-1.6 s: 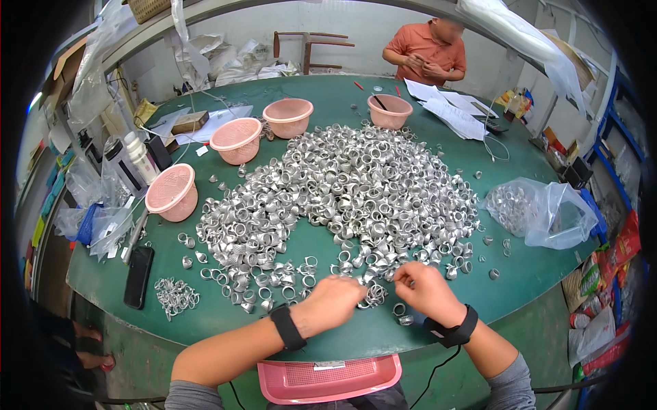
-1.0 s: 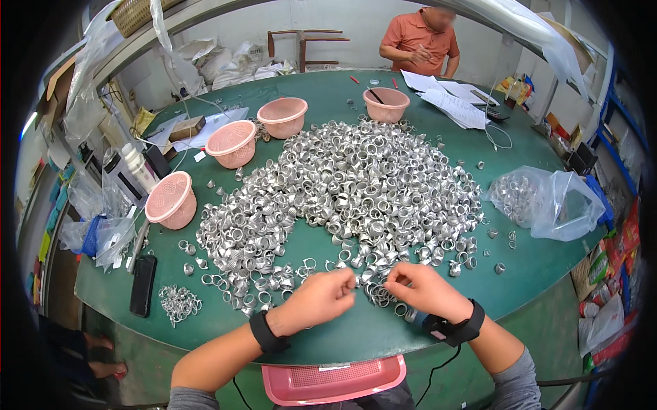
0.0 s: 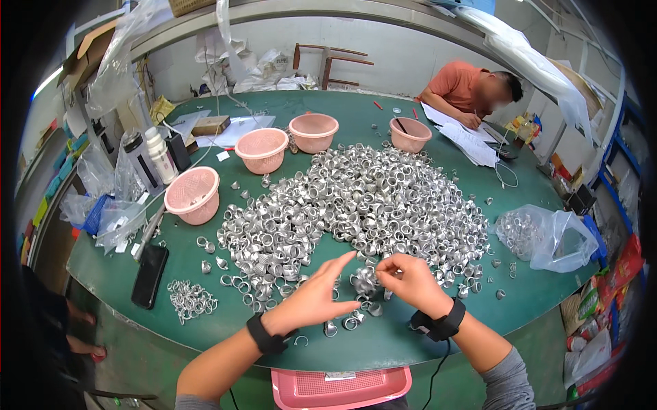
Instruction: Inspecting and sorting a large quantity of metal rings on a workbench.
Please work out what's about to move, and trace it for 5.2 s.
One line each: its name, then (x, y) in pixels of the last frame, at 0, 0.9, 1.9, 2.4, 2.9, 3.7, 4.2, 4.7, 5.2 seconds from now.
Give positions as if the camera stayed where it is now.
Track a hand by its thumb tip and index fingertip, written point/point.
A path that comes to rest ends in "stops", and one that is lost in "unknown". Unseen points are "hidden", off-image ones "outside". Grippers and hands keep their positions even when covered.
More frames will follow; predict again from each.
tangled bunch of silver rings: (365, 280) (347, 292) (362, 309) (367, 314) (369, 313) (365, 315) (368, 317) (338, 291) (343, 300)
left hand: (358, 294)/(355, 258) (361, 267)/(357, 280) (357, 313)/(353, 311) (358, 323)/(359, 315) (359, 328)/(360, 316) (367, 326)/(366, 304) (363, 327)/(360, 311) (349, 299)/(347, 288) (337, 286)/(339, 313)
right hand: (380, 278)/(382, 273) (407, 302)/(408, 288) (379, 312)/(376, 301) (379, 319)/(371, 330) (380, 322)/(377, 308) (376, 317)/(374, 302) (381, 318)/(379, 309) (350, 284)/(349, 285) (342, 317)/(352, 299)

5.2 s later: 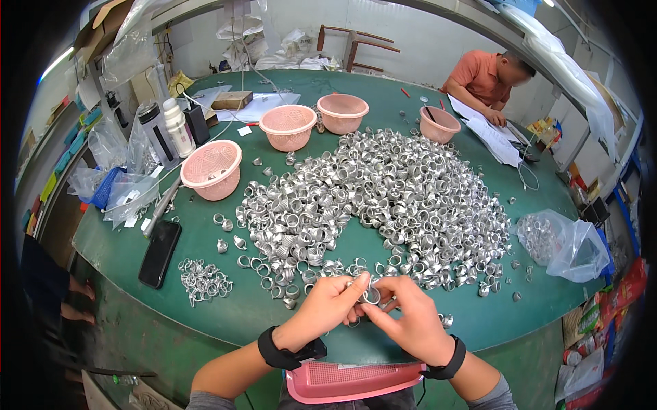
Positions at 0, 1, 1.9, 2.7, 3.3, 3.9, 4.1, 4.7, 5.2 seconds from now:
tangled bunch of silver rings: (370, 291) (400, 241) (390, 243) (408, 256) (407, 255) (399, 264) (379, 306) (378, 320) (382, 336)
left hand: (365, 276)/(363, 304) (362, 328)/(362, 326) (347, 349)/(348, 344) outside/(345, 406) outside (346, 377)/(351, 355) (374, 322)/(366, 283) (374, 333)/(371, 315) (378, 344)/(367, 333)
right hand: (369, 309)/(380, 291) (409, 237)/(414, 237) (397, 242)/(410, 243) (417, 253)/(425, 256) (407, 250)/(420, 253) (408, 253)/(415, 269) (398, 284)/(397, 303) (404, 315)/(394, 326) (399, 338)/(390, 342)

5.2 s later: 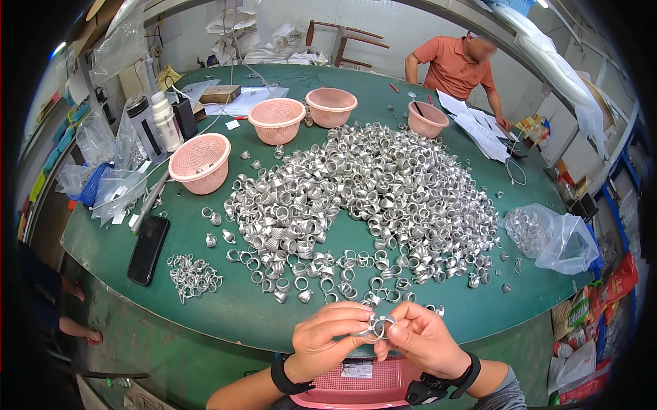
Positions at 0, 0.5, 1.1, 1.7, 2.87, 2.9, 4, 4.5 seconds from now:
tangled bunch of silver rings: (378, 326) (373, 328) (377, 320) (354, 299) (377, 314) (376, 315) (379, 315) (385, 319)
left hand: (374, 334)/(363, 323) (376, 341)/(364, 322) (374, 331)/(366, 317) (359, 312)/(358, 285) (367, 327)/(369, 309) (366, 327)/(369, 309) (362, 326)/(366, 317) (373, 319)/(382, 319)
right hand: (396, 327)/(386, 332) (392, 344)/(393, 329) (405, 322)/(396, 328) (399, 287)/(402, 269) (393, 309)/(389, 309) (392, 309)/(388, 310) (395, 324)/(392, 309) (395, 298)/(389, 308)

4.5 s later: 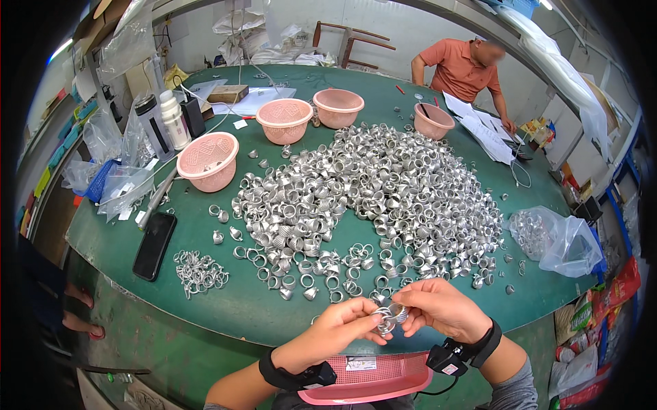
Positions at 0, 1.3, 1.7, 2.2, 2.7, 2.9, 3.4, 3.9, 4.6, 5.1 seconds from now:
tangled bunch of silver rings: (389, 317) (395, 311) (394, 318) (394, 323) (414, 310) (401, 315) (395, 318) (398, 319) (399, 323) (395, 339)
thin silver wire rings: hidden hidden hidden hidden (370, 314) (358, 307) hidden hidden hidden hidden
left hand: (377, 316)/(385, 316) (376, 325)/(378, 316) (377, 334)/(383, 324) (380, 341)/(382, 331) (374, 335)/(369, 330) (368, 319)/(362, 302) (379, 336)/(379, 329) (383, 333)/(384, 324) (387, 332)/(384, 324) (386, 340)/(389, 325)
right hand: (398, 296)/(393, 306) (405, 327)/(402, 301) (405, 339)/(409, 320) (403, 342)/(408, 324) (428, 313)/(431, 296) (418, 310)/(413, 302) (410, 321)/(410, 309) (405, 330)/(408, 317) (403, 341)/(407, 326) (413, 343)/(410, 326)

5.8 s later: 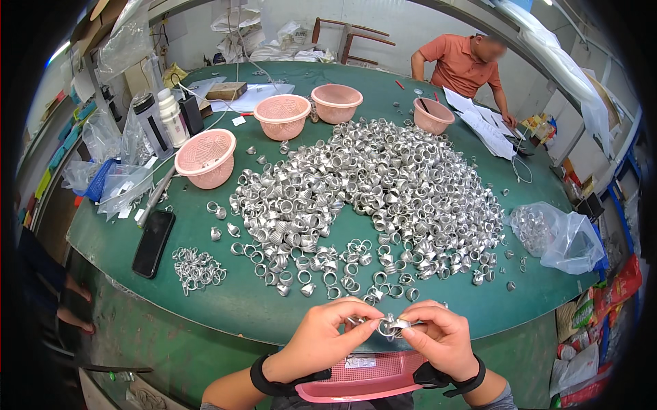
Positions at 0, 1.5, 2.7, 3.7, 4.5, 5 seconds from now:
left hand: (373, 325)/(379, 317) (381, 328)/(390, 315) (377, 327)/(380, 319) (388, 337)/(389, 323) (383, 332)/(387, 323) (379, 331)/(385, 325)
right hand: (405, 334)/(401, 317) (406, 332)/(408, 315) (404, 327)/(399, 315) (413, 314)/(410, 306) (410, 338)/(412, 323) (411, 330)/(412, 321)

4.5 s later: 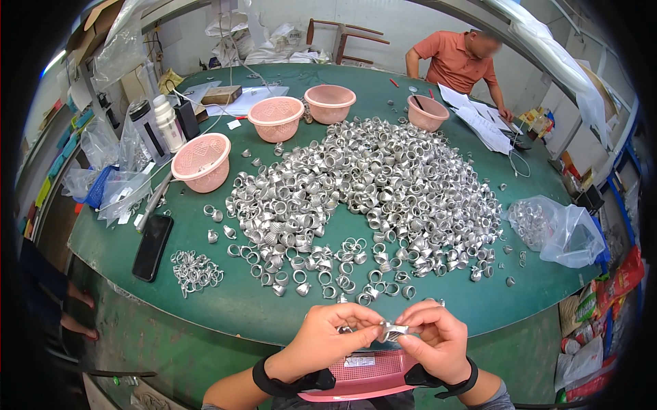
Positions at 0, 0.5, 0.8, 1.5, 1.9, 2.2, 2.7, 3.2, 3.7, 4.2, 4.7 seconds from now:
thin silver wire rings: (346, 329) (344, 325) (342, 323) (262, 322) hidden hidden hidden hidden hidden hidden hidden
wide silver ring: hidden hidden (429, 314) (423, 365) (408, 364) (401, 353) (393, 341) (384, 328) (377, 332) (384, 347) (383, 353)
wide ribbed silver ring: hidden hidden hidden (439, 306) (439, 306) (439, 306) (421, 307) (401, 306) (405, 318) (393, 348) (394, 351)
silver band ring: hidden hidden hidden (430, 303) (430, 303) (430, 303) (426, 304) (384, 312) stops
left hand: (376, 331)/(381, 322) (373, 329)/(378, 324) (346, 327)/(352, 306) (276, 303)/(274, 313) (176, 248)/(179, 248) (279, 348)/(281, 344) (353, 380)/(354, 372) (378, 346)/(384, 329) (377, 343)/(374, 337) (380, 359)/(381, 349) (377, 362)/(384, 356)
right hand: (404, 336)/(405, 322) (405, 328)/(406, 319) (436, 316)/(438, 312) (426, 366)/(429, 363) (413, 363)/(415, 359) (404, 362)/(411, 353) (423, 316)/(429, 295) (409, 304)/(412, 299) (414, 319)/(414, 311) (398, 348)/(393, 335) (395, 354)/(381, 343)

